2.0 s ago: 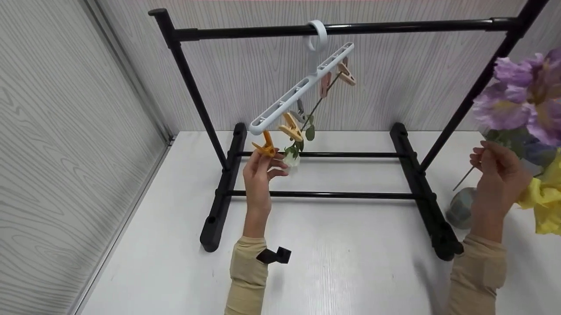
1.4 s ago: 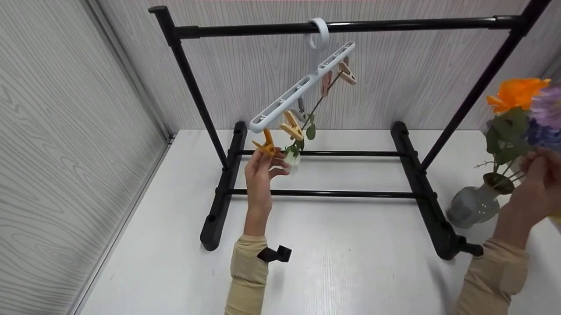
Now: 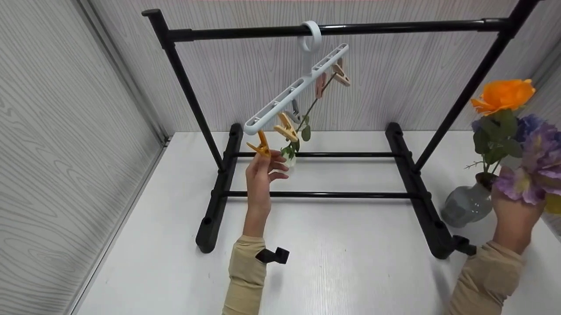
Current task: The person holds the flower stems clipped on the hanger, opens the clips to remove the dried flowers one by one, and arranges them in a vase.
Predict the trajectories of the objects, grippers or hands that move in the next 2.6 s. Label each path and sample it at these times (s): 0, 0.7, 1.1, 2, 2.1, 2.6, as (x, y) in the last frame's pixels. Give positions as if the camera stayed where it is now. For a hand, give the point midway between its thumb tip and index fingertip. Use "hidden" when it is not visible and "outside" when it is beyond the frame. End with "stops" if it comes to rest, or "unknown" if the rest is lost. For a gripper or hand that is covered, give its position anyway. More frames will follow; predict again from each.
purple and yellow iris stem: hidden (527, 167) (508, 168) stops

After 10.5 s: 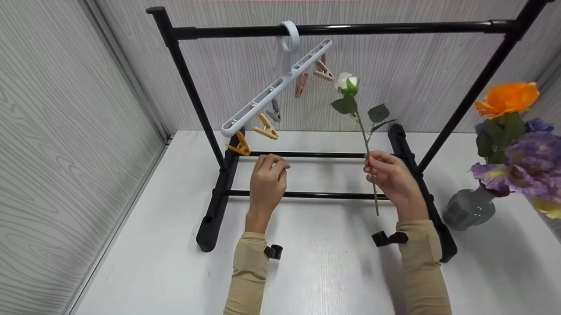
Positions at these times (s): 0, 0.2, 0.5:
white rose with leafy stem: (365, 138) (381, 132) (403, 124)
right hand: (365, 155) (376, 152) (392, 150)

